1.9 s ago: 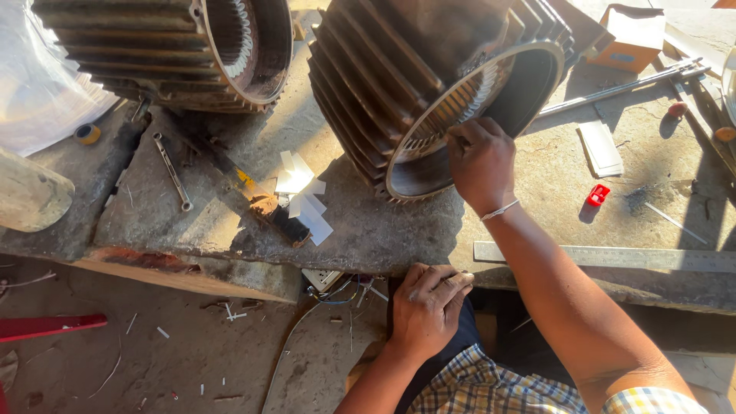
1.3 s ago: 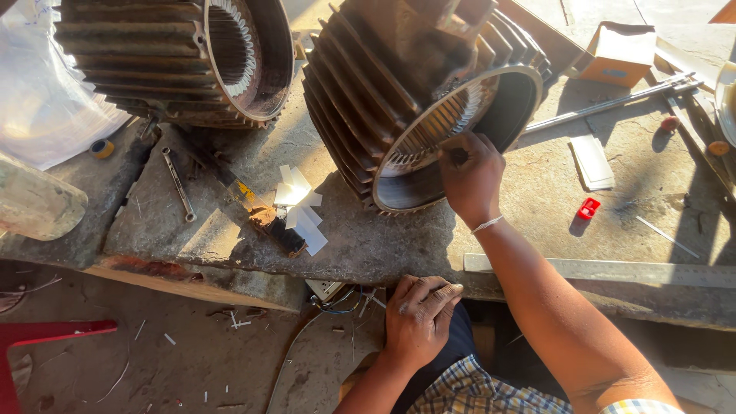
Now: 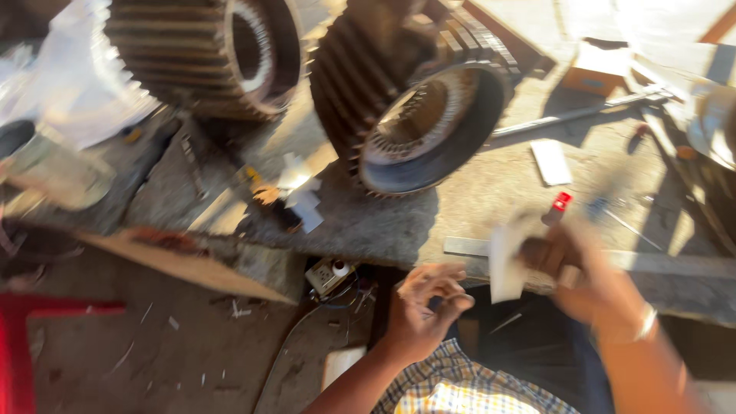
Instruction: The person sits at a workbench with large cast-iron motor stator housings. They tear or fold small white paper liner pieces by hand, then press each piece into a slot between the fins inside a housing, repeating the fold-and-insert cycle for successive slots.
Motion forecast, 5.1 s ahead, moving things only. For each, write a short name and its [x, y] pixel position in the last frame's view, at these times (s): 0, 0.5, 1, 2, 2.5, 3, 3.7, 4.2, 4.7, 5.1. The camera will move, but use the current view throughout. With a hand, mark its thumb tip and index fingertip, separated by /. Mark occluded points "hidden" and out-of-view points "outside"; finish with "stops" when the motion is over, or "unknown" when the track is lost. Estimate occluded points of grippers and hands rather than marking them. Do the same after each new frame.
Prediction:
white paper liner piece: [506, 262] [478, 298] [474, 321] [458, 334] [455, 331] [423, 351] [394, 327] [440, 351] stops
left hand: [468, 300]/[466, 275] [478, 286]/[477, 276] [468, 300]/[475, 293] [458, 321]/[458, 313] [450, 325]/[453, 323] [402, 319]/[414, 305] [389, 287]/[394, 277] [426, 331]/[429, 310] [433, 325]/[435, 313] [436, 332]/[436, 321]
right hand: [571, 226]/[546, 222] [479, 257]/[479, 238] [482, 272]/[481, 261] [472, 317]/[473, 311] [466, 321]/[463, 320] [442, 348]/[434, 342] [430, 353]/[428, 334] [439, 327]/[439, 314] [447, 328]/[442, 321] [453, 334]/[450, 324]

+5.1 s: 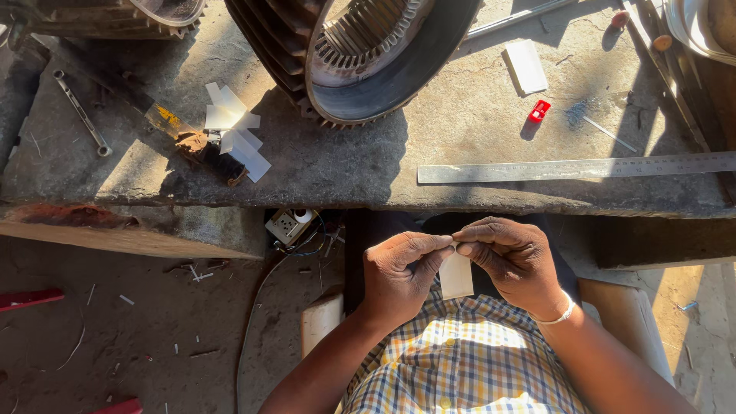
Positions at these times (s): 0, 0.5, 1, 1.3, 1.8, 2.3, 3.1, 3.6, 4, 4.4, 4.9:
long steel ruler: [609, 168] [609, 168] [609, 168] [609, 168] [609, 168] [609, 168] [619, 180] [601, 154] [596, 141] [603, 146] [625, 161]
white paper liner piece: [455, 274] [456, 273] [454, 268] [446, 265] [450, 273] [455, 270] [398, 176] [406, 166] [409, 167] stops
left hand: [449, 251]/[448, 239] [450, 253]/[447, 243] [449, 253]/[449, 244] [444, 253]/[445, 249] [451, 262]/[452, 258] [451, 275]/[451, 273] [433, 211]/[423, 187] [421, 201]/[435, 174] [420, 201]/[436, 176] [427, 200]/[421, 178] [432, 214]/[420, 177]
right hand: [463, 251]/[459, 241] [462, 248]/[460, 241] [462, 248]/[460, 242] [461, 254]/[454, 249] [467, 259]/[462, 254] [464, 267]/[463, 260] [464, 200]/[466, 178] [444, 167]/[435, 153] [439, 149]/[433, 137] [445, 156]/[430, 144] [461, 175]/[446, 160]

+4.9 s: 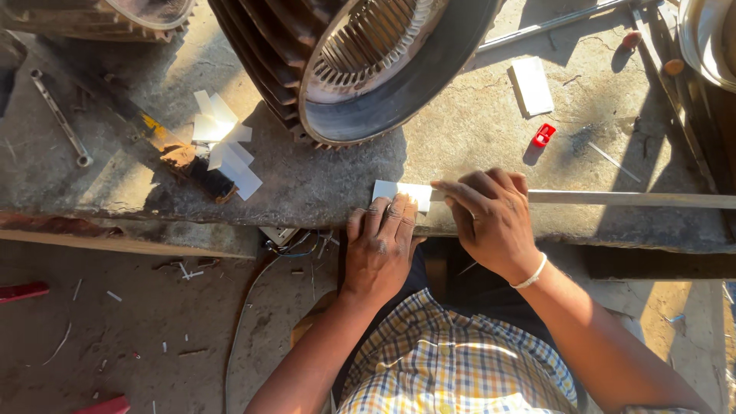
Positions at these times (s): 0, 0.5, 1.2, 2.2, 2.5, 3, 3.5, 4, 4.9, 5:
long steel ruler: [627, 199] [626, 186] [619, 190] [607, 180] [617, 176] [618, 181] [601, 190] [574, 187] stops
white paper liner piece: [403, 193] [415, 210] [400, 192] [404, 186] [407, 188] [407, 184] [408, 247] [429, 257] [394, 212] [410, 140]
left hand: [420, 240]/[409, 202] [440, 250]/[434, 223] [437, 242]/[423, 202] [426, 229]/[433, 199] [428, 232]/[436, 196] [430, 232]/[414, 184] [402, 238]/[404, 223] [421, 263]/[412, 255] [375, 228]/[366, 197] [370, 223]/[354, 197]
right hand: [452, 204]/[436, 188] [449, 176]/[433, 161] [448, 192]/[436, 175] [443, 181]/[428, 164] [440, 170]/[429, 156] [444, 211]/[431, 191] [431, 212]/[423, 191] [437, 254]/[430, 250] [384, 224]/[387, 194] [391, 153]/[407, 125]

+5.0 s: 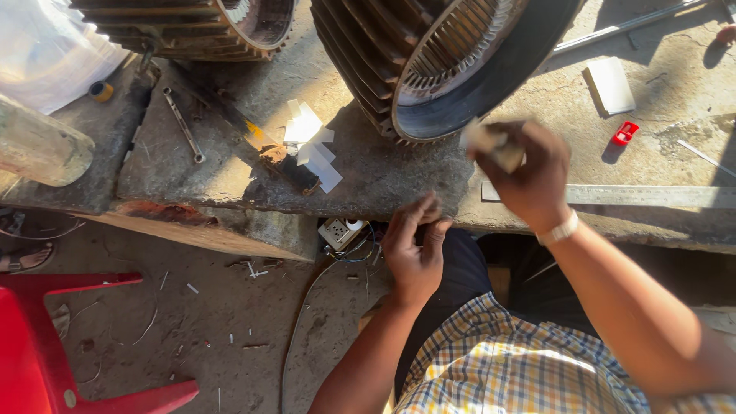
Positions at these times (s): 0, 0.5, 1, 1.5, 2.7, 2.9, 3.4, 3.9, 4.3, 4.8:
white paper liner piece: [489, 144] [458, 75] [465, 82] [460, 73] [482, 35] [482, 34] hidden hidden hidden hidden
white paper liner piece: hidden hidden hidden hidden hidden hidden [602, 82] [616, 78] [641, 69] [628, 87]
left hand: [446, 223]/[431, 198] [452, 214]/[451, 201] [450, 212]/[450, 199] [454, 210]/[454, 198] [458, 204]/[458, 194] [457, 204]/[458, 194] [458, 210]/[460, 198] [460, 210]/[462, 198] [461, 211]/[463, 195] [460, 218]/[464, 202]
right hand: [469, 156]/[486, 130] [461, 80]/[469, 77] [462, 88]/[468, 71] [459, 89]/[465, 93] [463, 66]/[483, 58] [463, 66]/[482, 57] [598, 81]/[629, 62] [630, 75]/[647, 54] [656, 75]/[670, 38] [624, 82]/[672, 62]

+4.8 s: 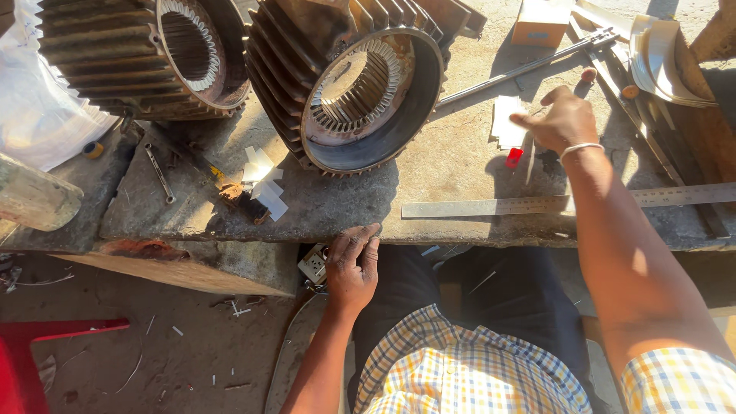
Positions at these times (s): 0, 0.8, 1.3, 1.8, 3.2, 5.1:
white paper liner piece: [517, 124] [441, 276] [435, 303] [432, 306] [427, 301] hidden
left hand: [375, 239]/[376, 225] [418, 271]/[413, 248] [430, 283]/[427, 266] [423, 284]/[422, 271] [425, 289]/[425, 284] [441, 230]/[440, 214]
right hand: [513, 121]/[547, 103] [458, 274]/[449, 239] [440, 283]/[435, 275] [438, 285]/[433, 273] [440, 282]/[433, 284] unknown

